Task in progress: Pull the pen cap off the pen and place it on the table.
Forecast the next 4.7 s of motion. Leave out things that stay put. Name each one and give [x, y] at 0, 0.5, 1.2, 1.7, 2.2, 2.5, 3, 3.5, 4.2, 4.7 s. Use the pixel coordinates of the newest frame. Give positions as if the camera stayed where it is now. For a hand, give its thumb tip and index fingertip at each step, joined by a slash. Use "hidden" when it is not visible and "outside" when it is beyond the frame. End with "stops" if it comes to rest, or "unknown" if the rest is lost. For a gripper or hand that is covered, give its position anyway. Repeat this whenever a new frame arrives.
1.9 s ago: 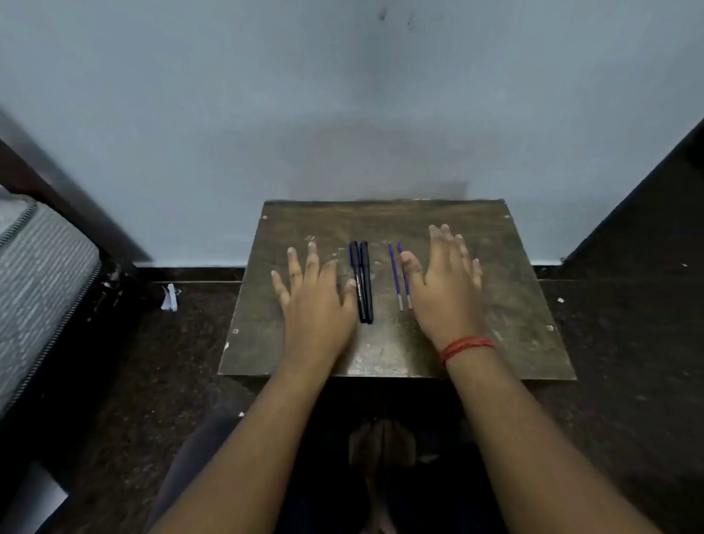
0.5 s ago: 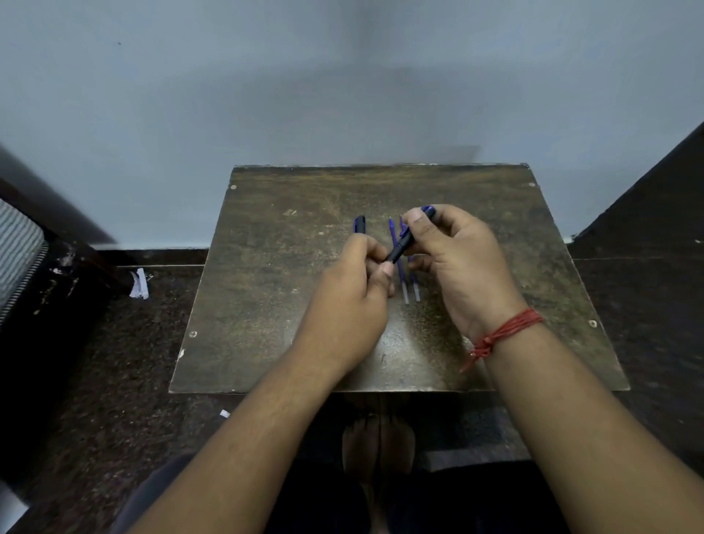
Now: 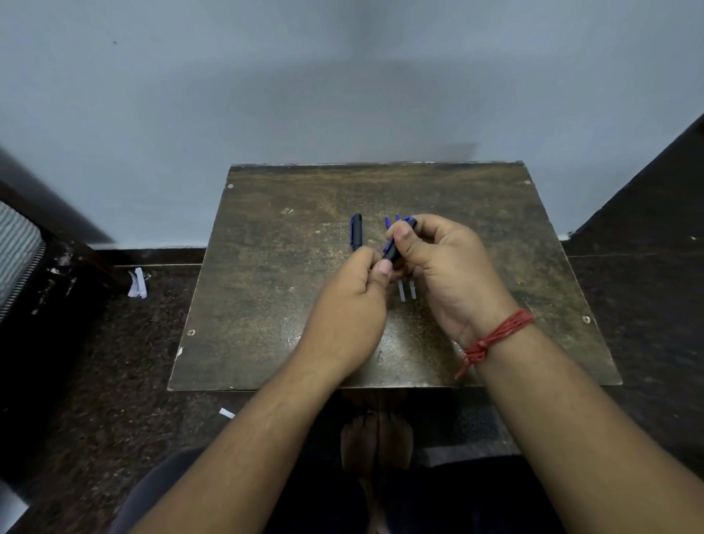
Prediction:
black pen body: [384, 261] [369, 250] [360, 242] [365, 245] [382, 254] stops
black pen cap with blue clip: [400, 235] [443, 228] [433, 261] [441, 261] stops
black pen grip with blue tip: hidden [375, 232] [367, 223] [373, 226] [398, 230] [397, 224] [394, 227] [395, 227] [399, 227] [401, 227]
left hand: [386, 260]/[389, 278] [364, 251]/[382, 272] [358, 243]/[377, 262] [362, 245]/[380, 264] [379, 252]/[388, 273] [378, 244]/[395, 269] [377, 242]/[399, 271] [378, 248]/[395, 272] stops
right hand: [390, 231]/[387, 242] [431, 228]/[441, 225] [432, 233]/[444, 236] [427, 200]/[427, 223] [394, 223]/[392, 229] [394, 212]/[394, 221] [403, 206]/[394, 208] [407, 210]/[405, 209] [400, 221]/[397, 221] [406, 225]/[397, 221]

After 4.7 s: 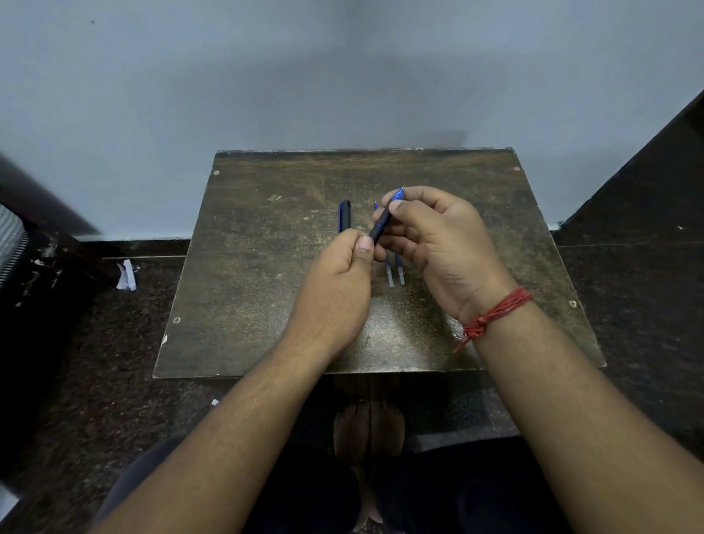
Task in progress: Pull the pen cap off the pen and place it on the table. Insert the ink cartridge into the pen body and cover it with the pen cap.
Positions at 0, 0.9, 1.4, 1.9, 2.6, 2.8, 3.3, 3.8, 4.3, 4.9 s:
black pen body: [372, 237] [373, 238] [381, 240] [371, 235] [370, 233] [372, 234] [379, 238] [377, 239] [375, 236] [357, 227]
black pen grip with blue tip: [388, 211] [394, 207] [440, 176] [446, 220] [441, 230] [439, 233] [435, 242] stops
blue ink cartridge: hidden hidden [406, 211] [398, 201] [394, 199] [401, 197] [464, 187] [472, 198] [460, 211] [465, 226]
left hand: [364, 235]/[383, 259] [365, 236]/[385, 258] [373, 240]/[399, 221] [367, 236]/[389, 217] [364, 234]/[385, 215] [366, 238]/[387, 213] [369, 240]/[394, 225] [373, 240]/[398, 222] [366, 239]/[394, 223] [349, 228]/[365, 240]
right hand: [393, 210]/[384, 205] [397, 205]/[388, 202] [444, 176]/[438, 167] [442, 222]/[447, 220] [407, 190]/[403, 218] [378, 205]/[387, 221] [473, 172]/[464, 164] [472, 204]/[470, 206] [459, 216]/[465, 209] [451, 198]/[452, 200]

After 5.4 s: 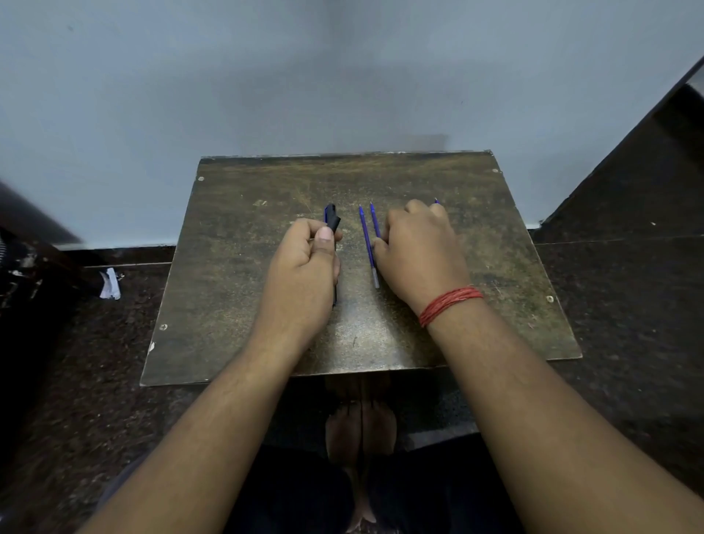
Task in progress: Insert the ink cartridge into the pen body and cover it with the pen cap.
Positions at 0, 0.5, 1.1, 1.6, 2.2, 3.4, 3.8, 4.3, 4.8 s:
black pen body: [332, 225] [332, 226] [332, 227] [326, 221] [345, 228] [343, 251] [350, 261] [342, 245] [343, 244]
black pen grip with blue tip: [417, 243] [417, 243] [417, 243] [417, 243] [417, 243] [417, 243] [417, 243] [417, 243] [417, 218]
blue ink cartridge: [376, 226] [369, 223] [365, 209] [351, 213] [407, 191] [370, 199] [374, 210] [366, 205] [365, 205]
left hand: [322, 224]/[343, 238] [324, 225]/[343, 239] [325, 228]/[344, 241] [318, 224]/[340, 232] [338, 228]/[354, 231] [338, 236]/[355, 246] [348, 242]/[364, 251] [334, 234]/[353, 246] [335, 234]/[353, 246]
right hand: [377, 232]/[389, 234] [378, 233]/[388, 237] [373, 225]/[385, 238] [351, 226]/[363, 239] [400, 193]/[400, 189] [360, 209]/[361, 217] [367, 202]/[369, 215] [424, 212]/[423, 215] [424, 220]/[420, 212]

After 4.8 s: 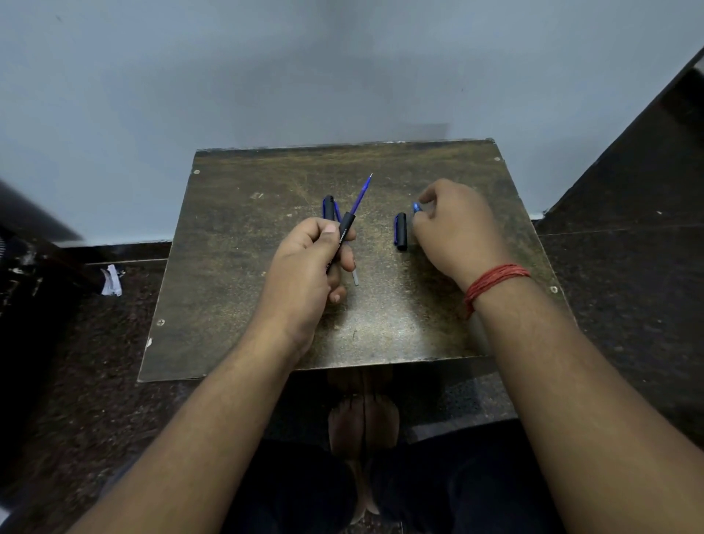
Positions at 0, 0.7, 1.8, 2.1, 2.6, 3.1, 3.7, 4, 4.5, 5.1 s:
black pen body: [341, 236] [356, 243] [349, 247] [352, 248] [348, 258] stops
black pen grip with blue tip: [417, 208] [415, 172] [369, 207] stops
blue ink cartridge: [362, 195] [380, 205] hidden hidden hidden hidden hidden hidden hidden hidden
left hand: [333, 225]/[352, 237] [346, 234]/[365, 248] [342, 232]/[361, 246] [345, 231]/[364, 247] [349, 240]/[366, 249] stops
right hand: [424, 211]/[420, 202] [418, 168]/[419, 166] [371, 204]/[366, 202] [366, 196]/[378, 212] [368, 192]/[384, 206] [371, 197]/[380, 204] [370, 191]/[373, 199] [369, 193]/[374, 198] [368, 191]/[374, 198] [374, 184]/[377, 200]

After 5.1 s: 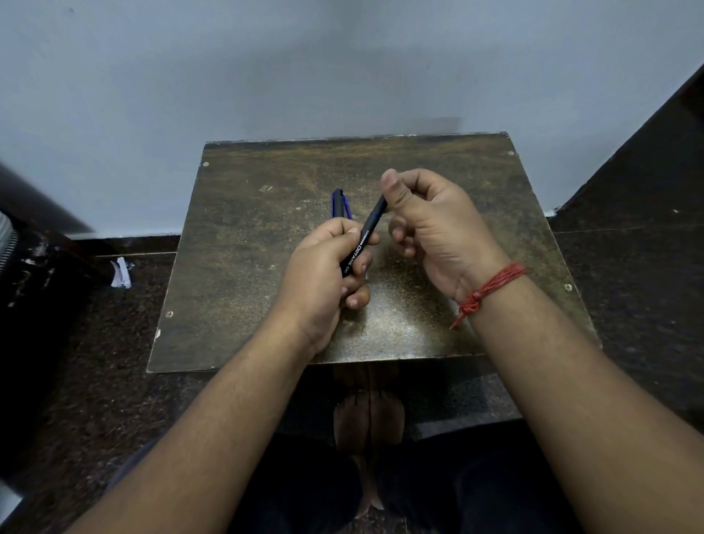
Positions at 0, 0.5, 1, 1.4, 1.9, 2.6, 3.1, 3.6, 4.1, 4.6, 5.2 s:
black pen body: [357, 249] [357, 248] [357, 247] [369, 244] [376, 236] [351, 222] [355, 225] [374, 234] [365, 229] [360, 228] [359, 216]
black pen cap with blue clip: hidden hidden hidden hidden hidden [405, 215] [407, 191] [424, 171] [384, 188] [380, 187] [372, 178]
black pen grip with blue tip: [381, 205] [381, 201] [380, 199] [385, 207] [387, 212] [364, 188] [369, 191] [391, 206] hidden hidden hidden
left hand: [356, 232]/[376, 241] [356, 232]/[376, 241] [355, 233]/[373, 239] [364, 231]/[379, 243] [373, 229]/[383, 247] [342, 219]/[353, 233] [346, 221]/[357, 235] [361, 231]/[372, 248] [353, 230]/[367, 238] [349, 226]/[359, 240] [353, 217]/[365, 230]
right hand: [385, 177]/[388, 193] [386, 177]/[391, 192] [391, 183]/[389, 186] [387, 188]/[386, 195] [392, 190]/[397, 197] [395, 213]/[411, 202] [399, 191]/[401, 193] [422, 166]/[422, 162] [380, 190]/[385, 177] [369, 188]/[381, 174] [357, 192]/[376, 162]

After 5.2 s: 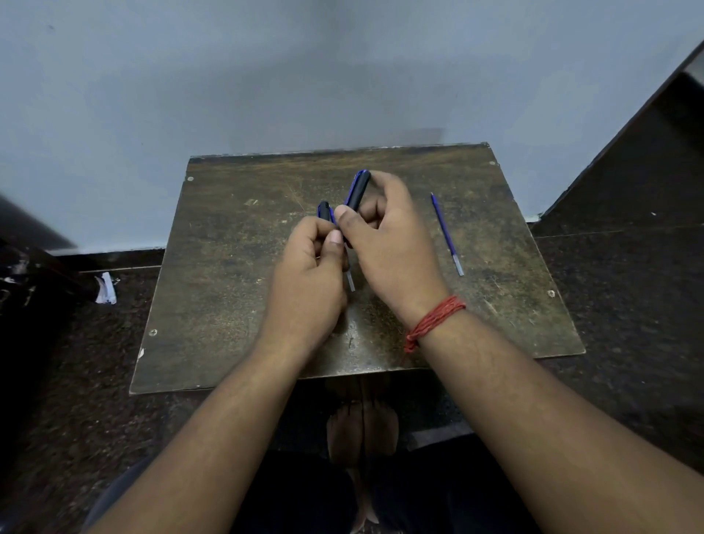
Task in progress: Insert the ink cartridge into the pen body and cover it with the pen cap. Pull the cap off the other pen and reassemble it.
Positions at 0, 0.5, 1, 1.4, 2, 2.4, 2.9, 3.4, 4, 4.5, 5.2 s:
black pen body: [344, 229] [418, 231] [405, 232] hidden hidden hidden hidden hidden [415, 276] stops
black pen cap with blue clip: [356, 190] [413, 160] [396, 210] stops
black pen body: hidden hidden [327, 269] [326, 246] [321, 268] [311, 252] [303, 239] [291, 235] [357, 239] [352, 233] [327, 223]
black pen cap with blue clip: [323, 210] [323, 210] [323, 210] [322, 218] [298, 218] [300, 219] [307, 210] [301, 209] [378, 206] [366, 212] [409, 190]
left hand: [338, 230]/[350, 243] [325, 219]/[337, 231] [293, 226]/[295, 225] [329, 245]/[318, 242] [315, 250]/[312, 242] [323, 254]/[308, 245] [301, 245]/[295, 247] [289, 245]/[278, 240] [354, 248]/[361, 240] [354, 235]/[360, 258] [324, 229]/[346, 241]
right hand: [341, 205]/[359, 175] [409, 175]/[416, 181] [397, 214]/[412, 220] [386, 199]/[402, 207] [365, 207]/[376, 212] [362, 209]/[373, 214] [363, 208]/[372, 214] [363, 210]/[370, 217] [376, 186]/[378, 205] [357, 211]/[357, 218] [402, 197]/[407, 191]

